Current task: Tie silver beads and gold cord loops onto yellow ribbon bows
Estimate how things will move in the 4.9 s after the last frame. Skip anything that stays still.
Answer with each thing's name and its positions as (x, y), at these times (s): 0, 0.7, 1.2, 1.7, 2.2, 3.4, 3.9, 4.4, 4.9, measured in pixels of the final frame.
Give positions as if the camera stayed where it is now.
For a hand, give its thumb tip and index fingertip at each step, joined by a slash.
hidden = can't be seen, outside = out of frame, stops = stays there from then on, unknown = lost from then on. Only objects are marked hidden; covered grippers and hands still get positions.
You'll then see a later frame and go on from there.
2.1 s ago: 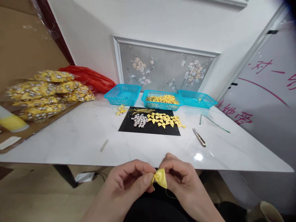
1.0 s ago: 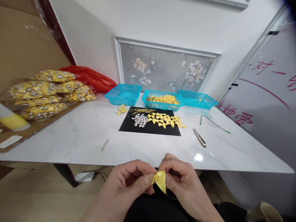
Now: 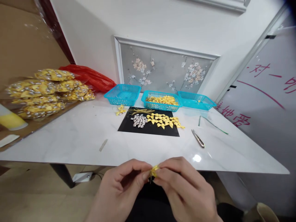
yellow ribbon bow: (154, 171) (120, 135) (153, 149) (158, 156) (157, 156) (160, 150) (160, 149) (160, 152) (156, 151)
silver bead: hidden hidden hidden hidden hidden hidden (153, 151) (154, 161) (154, 159)
needle with yellow thread: (151, 179) (190, 169) (212, 163) hidden hidden hidden hidden hidden hidden
left hand: (150, 172)/(154, 175) (119, 135)/(118, 135) (150, 149)/(150, 150) (157, 155)/(157, 158) (154, 156)/(156, 157) (148, 126)/(149, 121) (153, 148)/(155, 149) (153, 156)/(157, 159) (151, 158)/(154, 155)

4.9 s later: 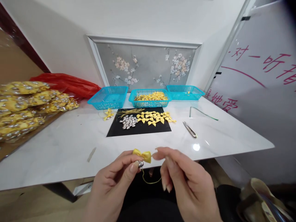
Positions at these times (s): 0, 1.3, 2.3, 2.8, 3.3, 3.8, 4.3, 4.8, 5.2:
yellow ribbon bow: (142, 155) (141, 158) (139, 156) (133, 160) (137, 167) (138, 173) stops
silver bead: (140, 164) (142, 168) (141, 167) (134, 168) (136, 176) (140, 185) stops
needle with yellow thread: hidden (146, 169) (146, 169) hidden hidden hidden (143, 181) (141, 177) hidden
left hand: (137, 164)/(141, 160) (137, 169)/(145, 166) (140, 169)/(146, 167) (135, 169)/(136, 169) (135, 179)/(135, 176) (136, 187)/(139, 187) (132, 187)/(135, 184) stops
right hand: (168, 160)/(156, 153) (152, 168)/(142, 165) (158, 163)/(149, 172) unknown

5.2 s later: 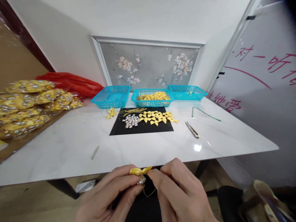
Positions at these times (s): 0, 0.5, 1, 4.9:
right hand: (160, 178)/(148, 177) (163, 177)/(149, 176) (159, 175)/(149, 182) unknown

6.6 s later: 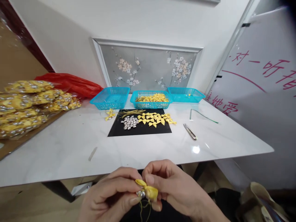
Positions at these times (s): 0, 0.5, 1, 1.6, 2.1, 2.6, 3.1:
yellow ribbon bow: (147, 189) (147, 195) (146, 184) (137, 203) (146, 197) (147, 198) (147, 199)
silver bead: (141, 194) (141, 199) (139, 197) (131, 209) (141, 202) (142, 204) (144, 207)
needle with yellow thread: hidden hidden (156, 164) hidden hidden (148, 182) hidden
left hand: (138, 195)/(142, 198) (141, 195)/(144, 200) (140, 195)/(139, 197) (130, 206)/(130, 203) (141, 203)/(138, 202) unknown
right hand: (144, 176)/(145, 187) (141, 181)/(144, 187) (165, 142)/(169, 147) (252, 126)/(259, 124) (147, 192)/(140, 187) (152, 177)/(153, 186) (153, 188)/(149, 193)

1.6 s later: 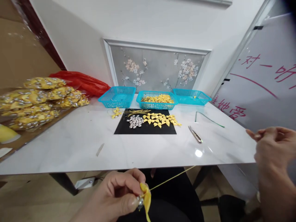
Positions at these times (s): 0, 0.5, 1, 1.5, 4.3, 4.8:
yellow ribbon bow: (146, 197) (153, 193) (153, 194) (154, 195) (147, 188) (146, 191)
silver bead: (140, 202) (148, 197) (150, 200) (152, 202) (149, 197) (144, 194)
left hand: (140, 199)/(139, 197) (150, 197)/(146, 196) unknown
right hand: (262, 131)/(270, 130) (155, 187)/(148, 182) (159, 174)/(160, 183) (159, 185)/(156, 189) (154, 182)/(155, 199) (150, 188)/(155, 203)

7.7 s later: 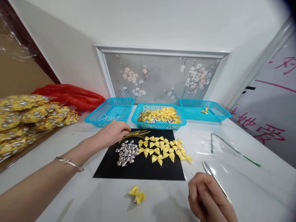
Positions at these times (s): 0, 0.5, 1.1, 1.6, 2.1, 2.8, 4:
needle with yellow thread: (180, 179) (177, 176) (174, 173) hidden hidden (183, 171) (196, 174)
gold cord loop: hidden hidden (150, 157) (169, 171) (170, 169) (170, 170) (177, 179)
metal thread snips: (215, 179) (215, 179) (215, 179) (215, 176) (207, 174) (177, 178) hidden

